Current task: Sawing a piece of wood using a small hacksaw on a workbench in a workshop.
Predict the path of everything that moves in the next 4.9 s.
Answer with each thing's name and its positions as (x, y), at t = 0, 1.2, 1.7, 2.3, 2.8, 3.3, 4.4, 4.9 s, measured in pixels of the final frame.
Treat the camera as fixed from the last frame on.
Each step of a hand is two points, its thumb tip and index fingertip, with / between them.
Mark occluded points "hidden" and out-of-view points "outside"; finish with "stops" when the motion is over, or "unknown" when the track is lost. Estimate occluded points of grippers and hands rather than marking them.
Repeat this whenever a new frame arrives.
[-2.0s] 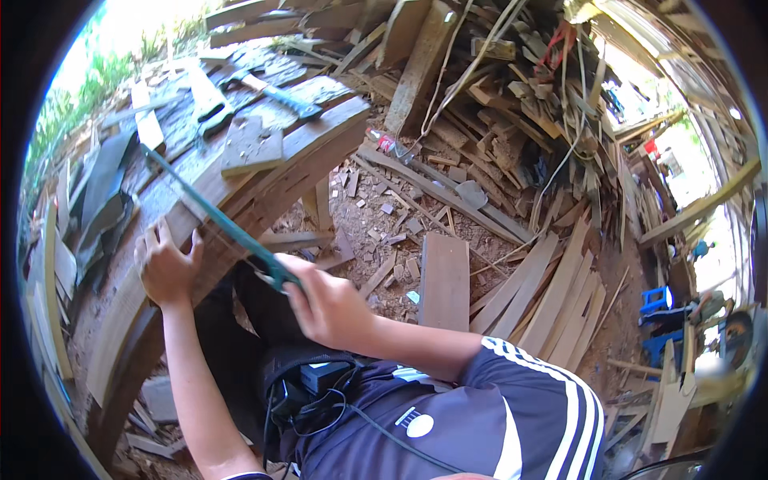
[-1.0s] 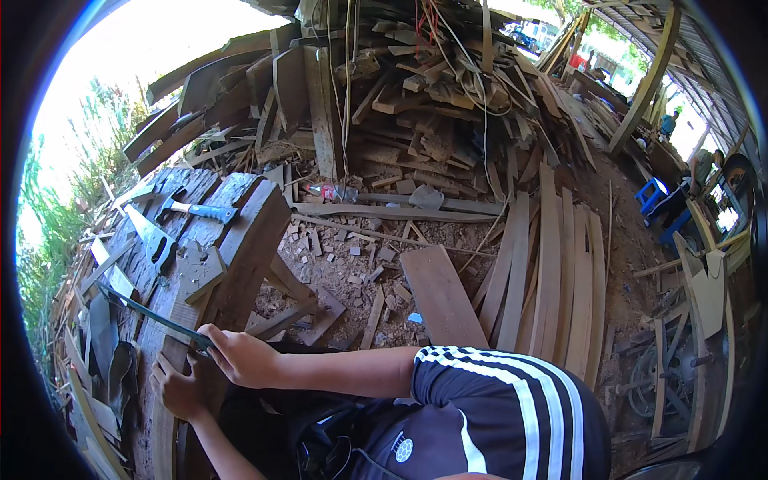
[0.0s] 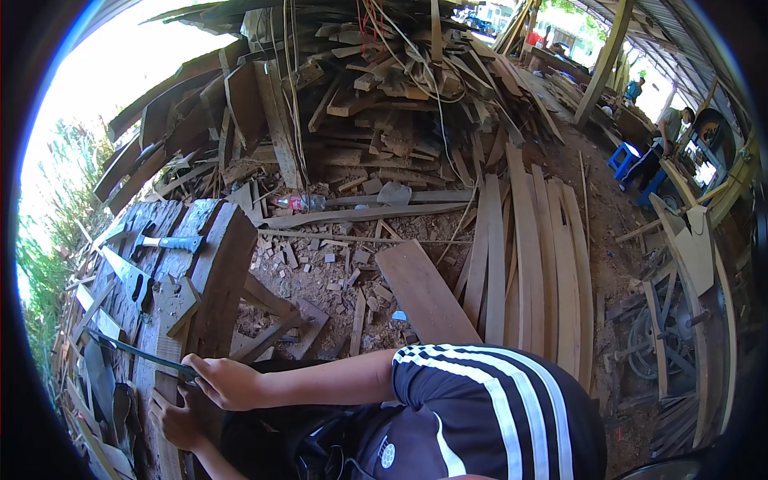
green hacksaw: (142, 354) (144, 355) (144, 355) (144, 355) (145, 355) (146, 354) (159, 366) (164, 369)
left hand: (176, 388)/(150, 390) (175, 393)/(149, 394) (175, 392)/(149, 393) (177, 391)/(150, 393) (175, 392)/(149, 394) (178, 389)/(153, 392) (181, 372)/(154, 379) (180, 372)/(153, 380)
right hand: (202, 385)/(189, 360) (203, 385)/(190, 360) (204, 384)/(189, 362) (204, 384)/(190, 362) (204, 384)/(190, 362) (208, 387)/(193, 360) (222, 367)/(193, 351) (215, 372)/(184, 361)

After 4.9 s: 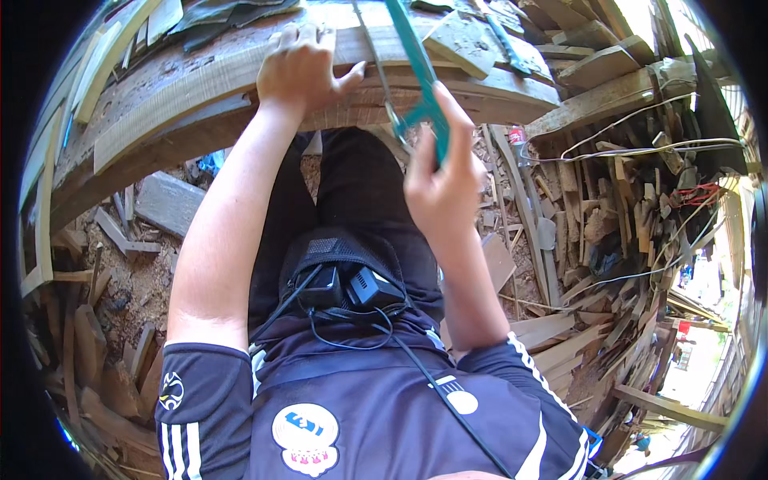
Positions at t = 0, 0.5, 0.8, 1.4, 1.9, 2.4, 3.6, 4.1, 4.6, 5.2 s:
green hacksaw: (413, 50) (422, 68) (448, 86) (452, 101) (421, 20) (445, 76) (452, 78) (454, 84) (479, 91) (418, 22)
left hand: (357, 64)/(326, 28) (354, 62)/(320, 29) (350, 65)/(319, 29) (354, 64)/(321, 29) (371, 73)/(330, 56) (371, 71)/(333, 37) (347, 62)/(314, 29) (351, 57)/(313, 28) (352, 61)/(312, 28) (368, 63)/(328, 59)
right hand: (432, 130)/(450, 87) (438, 143)/(456, 105) (470, 174)/(487, 134) (471, 206)/(489, 166) (436, 105)/(451, 69) (476, 210)/(493, 174) (481, 176)/(498, 130) (470, 170)/(488, 129) (488, 168)/(509, 123) (444, 96)/(457, 57)

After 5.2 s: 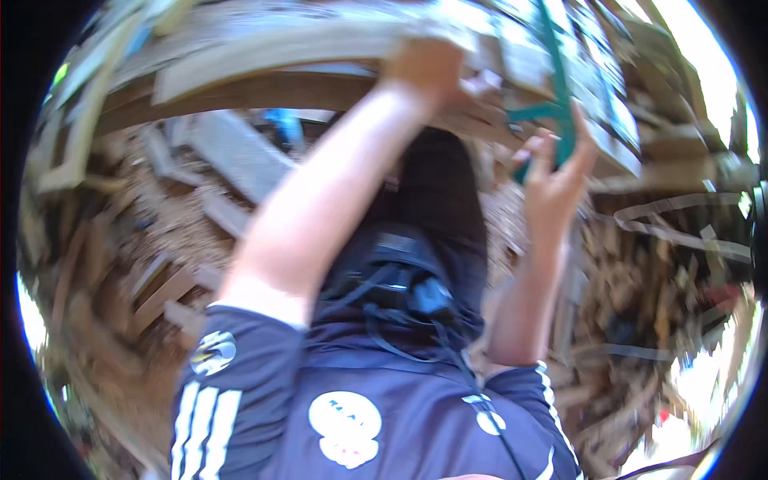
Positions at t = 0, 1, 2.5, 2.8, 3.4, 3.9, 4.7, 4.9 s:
green hacksaw: (557, 66) (543, 67) (560, 125) (545, 57) (532, 35) (533, 17) (538, 91) (548, 35)
left hand: (489, 80)/(448, 60) (490, 89)/(460, 38) (476, 83)/(459, 35) (474, 83)/(455, 33) (444, 68)/(429, 24) (435, 59)/(424, 18) (439, 50)/(424, 11) (435, 51)/(422, 11)
right hand: (557, 144)/(580, 113) (554, 171)/(569, 135) (543, 206)/(567, 163) (543, 113)/(555, 79) (492, 157)/(528, 100) (499, 105)/(516, 66) (488, 220)/(522, 152) (502, 124)/(517, 85)

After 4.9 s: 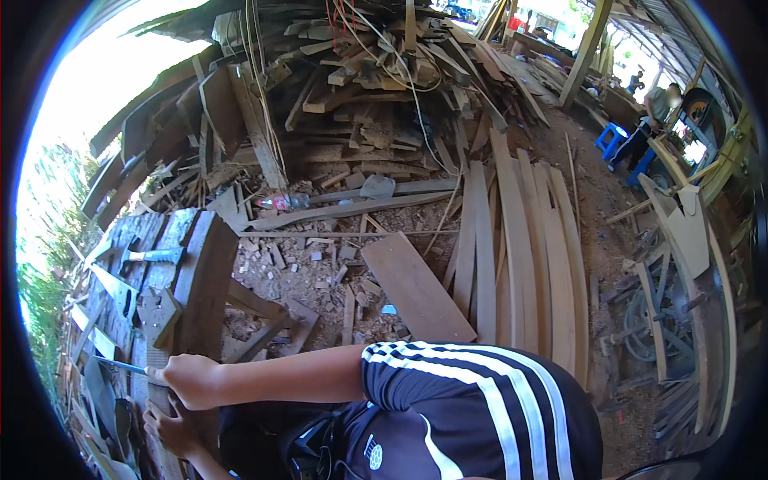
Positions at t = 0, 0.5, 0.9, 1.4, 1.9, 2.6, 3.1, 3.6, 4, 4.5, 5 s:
green hacksaw: (124, 366) (136, 369) (179, 384) (176, 385) (180, 377) (133, 379) (150, 319) (150, 329) (150, 324) (158, 325) (151, 324)
left hand: (167, 402)/(143, 406) (168, 400)/(145, 399) (173, 394)/(152, 405) (173, 392)/(148, 401) (172, 387)/(146, 396) (174, 391)/(149, 400) (180, 398)/(152, 405) (154, 407)/(145, 411) (151, 445)/(152, 457) (136, 440)/(134, 444) (125, 437)/(122, 439)
right hand: (189, 394)/(163, 378) (207, 393)/(166, 367) (245, 399)/(199, 376) (238, 385)/(197, 380) (238, 376)/(199, 371) (177, 381)/(153, 365) (199, 335)/(179, 318) (202, 337)/(176, 323) stops

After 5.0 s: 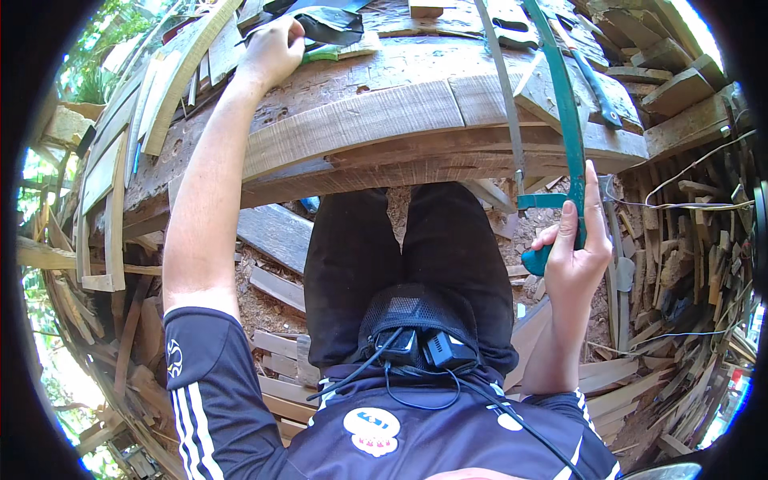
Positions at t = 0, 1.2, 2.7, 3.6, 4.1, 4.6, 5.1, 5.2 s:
green hacksaw: (565, 106) (561, 129) (582, 99) (561, 104) (558, 93) (555, 84) stops
green-handled paintbrush: (334, 52) (412, 126) (495, 76) (464, 25) (454, 22) (454, 23) (428, 21) outside
dark crumpled sandpaper sheet: (318, 24) (300, 33) stops
left hand: (305, 37)/(298, 33) (382, 130)/(377, 106) (451, 87)/(456, 57) (475, 35)/(467, 17) (465, 35)/(453, 22) (462, 18)/(451, 8) (436, 6)/outside outside
right hand: (569, 203)/(585, 163) (553, 206)/(578, 163) (586, 201)/(602, 167) (562, 206)/(582, 163) stops

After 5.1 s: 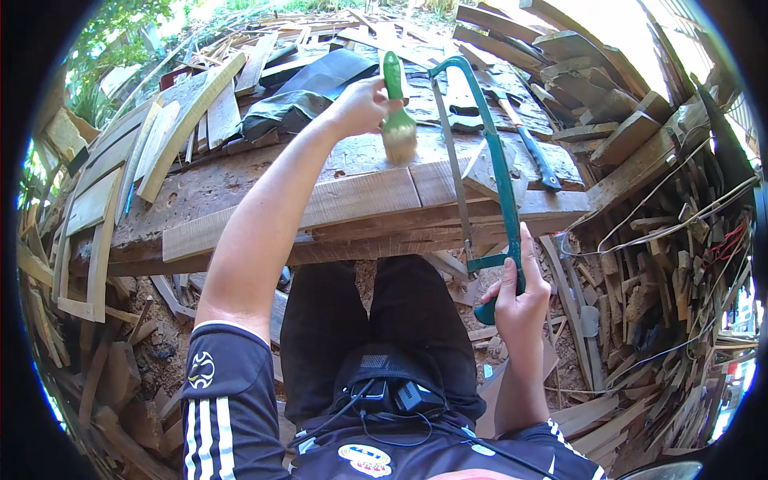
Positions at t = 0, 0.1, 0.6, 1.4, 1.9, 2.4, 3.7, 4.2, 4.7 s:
green hacksaw: (496, 162) (497, 161) (495, 163) (499, 167) (497, 169) (494, 176) (500, 185) stops
green-handled paintbrush: (396, 110) (387, 78) (392, 88) (415, 116) (402, 111) (408, 156) (424, 202) (398, 183) (363, 182)
left hand: (403, 98)/(402, 88) (393, 87)/(389, 73) (400, 99)/(396, 88) (421, 103)/(419, 100) (410, 110)/(406, 100) (429, 159)/(406, 139) (435, 208)/(417, 187) (414, 181)/(397, 166) (382, 183)/(367, 174)

